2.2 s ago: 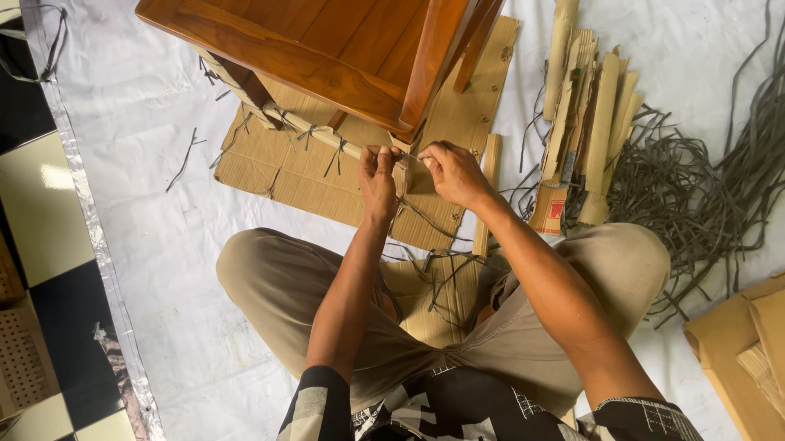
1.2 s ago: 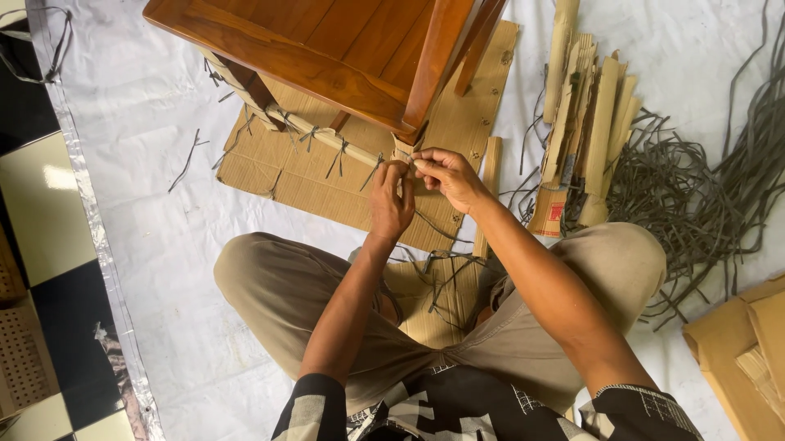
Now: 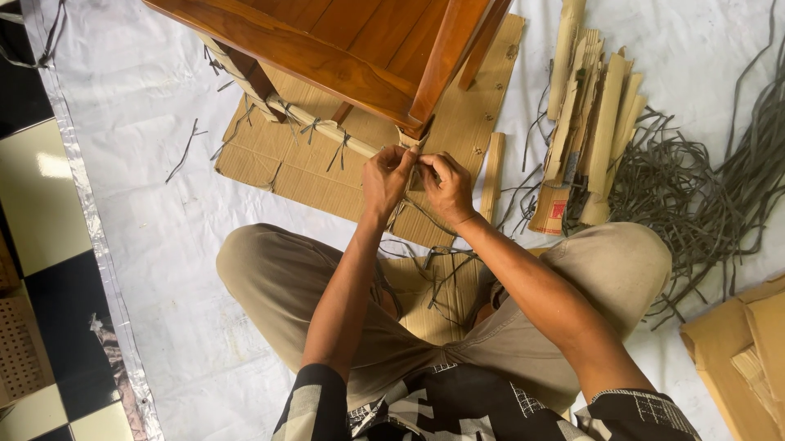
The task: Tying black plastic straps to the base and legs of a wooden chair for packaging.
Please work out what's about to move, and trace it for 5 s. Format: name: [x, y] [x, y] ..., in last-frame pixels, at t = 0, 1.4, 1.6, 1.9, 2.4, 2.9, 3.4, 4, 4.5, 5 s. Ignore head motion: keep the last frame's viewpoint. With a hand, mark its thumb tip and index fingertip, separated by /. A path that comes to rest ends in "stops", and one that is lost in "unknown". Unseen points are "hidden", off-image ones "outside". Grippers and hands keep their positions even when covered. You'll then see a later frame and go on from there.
left hand: [413, 147]/[410, 159] [407, 149]/[411, 160] [407, 149]/[411, 160] [407, 149]/[411, 156] [404, 154]/[408, 154] [408, 159]/[410, 153] [409, 154]/[413, 155] [399, 145]/[401, 151] [406, 150]/[400, 150] [410, 167]/[411, 164]
right hand: [423, 165]/[422, 159] [419, 158]/[421, 156] [420, 160]/[422, 154] [420, 162]/[419, 155] [419, 162]/[419, 154] [420, 159]/[418, 156] [420, 161]/[417, 156] [429, 162]/[431, 162] [429, 172]/[432, 172] [428, 181]/[431, 179]

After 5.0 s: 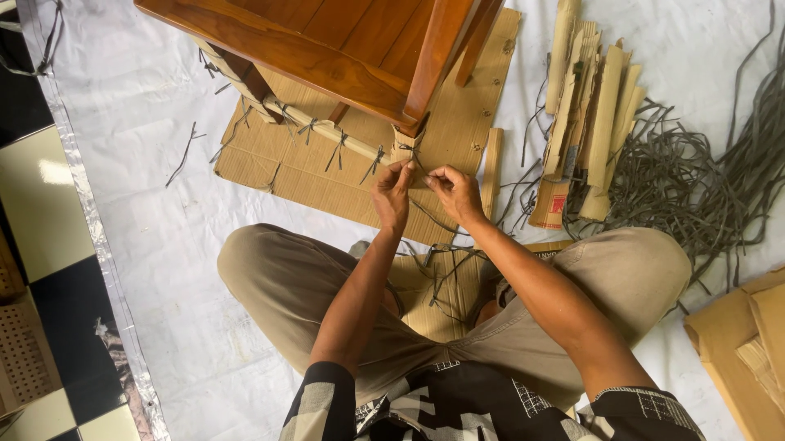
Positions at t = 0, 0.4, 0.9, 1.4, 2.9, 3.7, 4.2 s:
black plastic strap: [435, 249] [435, 249] [437, 241] [426, 206] [433, 141] [407, 133] [411, 159]
left hand: [408, 165]/[409, 162] [408, 164]/[409, 169] [408, 206]/[401, 203] [421, 199]/[419, 193] [384, 139]/[385, 132] [387, 142]/[384, 137] [395, 158]/[396, 155]
right hand: [427, 178]/[430, 176] [455, 207]/[457, 205] [462, 261]/[445, 253] [441, 226]/[435, 221] [466, 145]/[468, 155] [438, 141]/[434, 137] [427, 168]/[427, 169]

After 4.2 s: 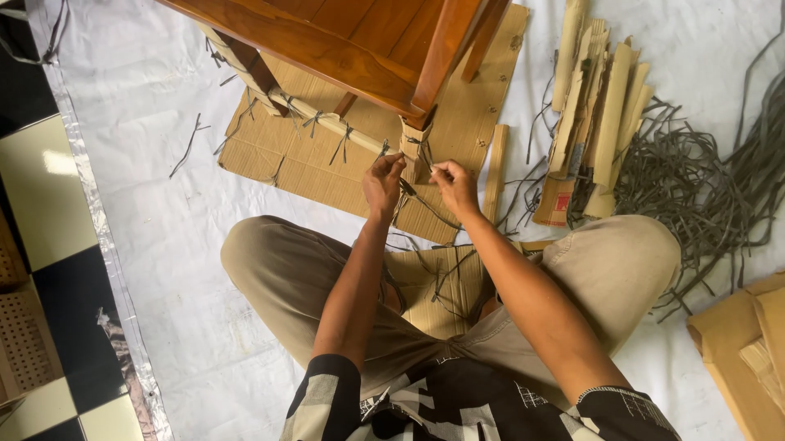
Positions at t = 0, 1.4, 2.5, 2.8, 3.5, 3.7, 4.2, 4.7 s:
left hand: [400, 159]/[401, 156] [415, 170]/[417, 170] [405, 159]/[409, 170] [406, 165]/[412, 169] [412, 177]/[410, 168] [413, 175]/[409, 170] [406, 167]/[402, 170] [397, 160]/[392, 162]
right hand: [432, 169]/[431, 170] [419, 179]/[423, 171] [422, 171]/[423, 168] [420, 170]/[421, 166] [421, 170]/[421, 166] [423, 174]/[421, 167] [436, 162]/[439, 161] [437, 165]/[442, 163]

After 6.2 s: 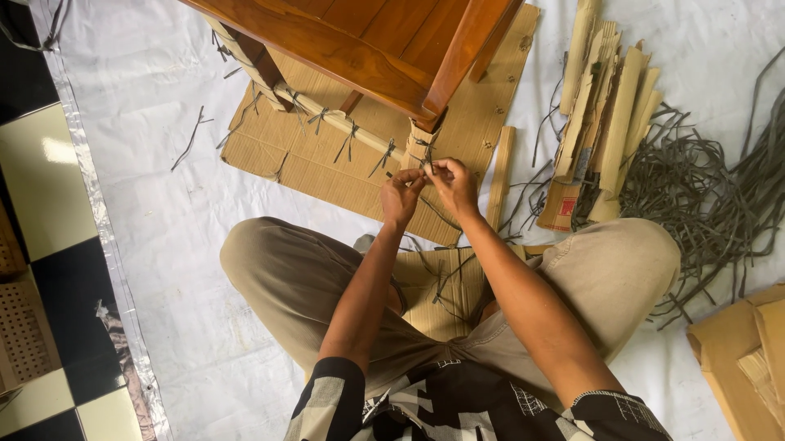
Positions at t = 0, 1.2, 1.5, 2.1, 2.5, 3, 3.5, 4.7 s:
left hand: [423, 177]/[422, 173] [418, 170]/[418, 175] [411, 165]/[420, 167] [416, 165]/[421, 166] [417, 165]/[420, 167] [419, 174]/[417, 166] [417, 170]/[413, 168] [422, 178]/[416, 178]
right hand: [428, 167]/[431, 166] [429, 171]/[426, 166] [426, 170]/[425, 165] [427, 167]/[432, 165] [428, 170]/[427, 163] [427, 172]/[425, 166] [424, 169]/[429, 164] [437, 185]/[440, 181]

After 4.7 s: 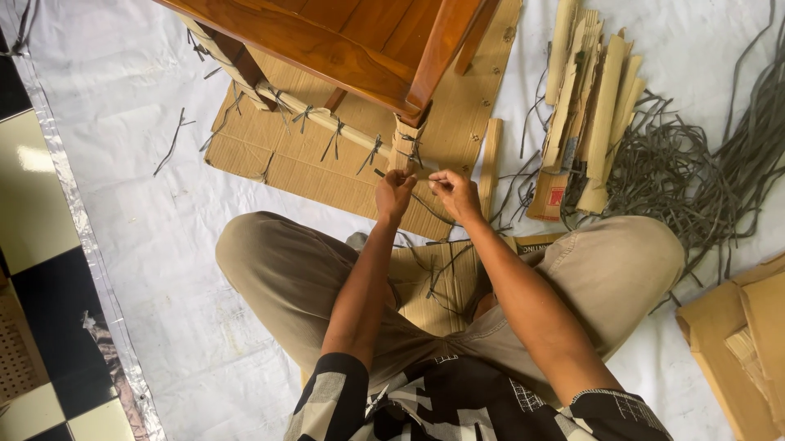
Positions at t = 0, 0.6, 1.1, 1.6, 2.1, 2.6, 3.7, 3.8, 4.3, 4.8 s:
black plastic strap: [408, 241] [408, 241] [431, 235] [445, 186] [433, 182] [424, 173] [401, 153] [402, 160] [416, 178] [410, 186]
left hand: [414, 175]/[408, 175] [417, 205]/[419, 205] [413, 207]/[416, 206] [431, 190]/[433, 191] [425, 182]/[421, 180] [383, 164]/[379, 166] [385, 150]/[384, 148] [384, 158]/[381, 157] [407, 171]/[408, 176] [412, 182]/[412, 183]
right hand: [429, 182]/[432, 178] [463, 256]/[456, 251] [465, 243]/[458, 241] [453, 182]/[456, 176] [448, 181]/[449, 164] [453, 174]/[457, 177] [426, 149]/[427, 152] [431, 153]/[430, 157] [428, 178]/[427, 182] [411, 194]/[412, 195]

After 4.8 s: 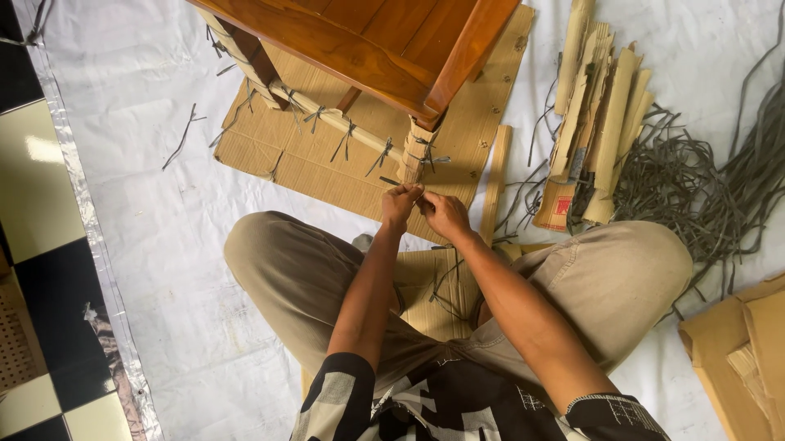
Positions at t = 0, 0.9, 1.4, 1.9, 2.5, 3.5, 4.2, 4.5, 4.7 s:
left hand: [420, 186]/[420, 188] [419, 193]/[416, 188] [420, 197]/[419, 196] [413, 185]/[409, 189] [398, 170]/[412, 179] [402, 181]/[400, 178] [412, 192]/[411, 194] [420, 190]/[421, 192] [420, 189]/[421, 190]
right hand: [420, 199]/[421, 200] [423, 185]/[424, 180] [417, 185]/[419, 180] [422, 187]/[420, 183] [421, 181]/[424, 184] [434, 177]/[433, 175] [433, 185]/[437, 188] [420, 198]/[420, 202] [419, 198]/[420, 202]

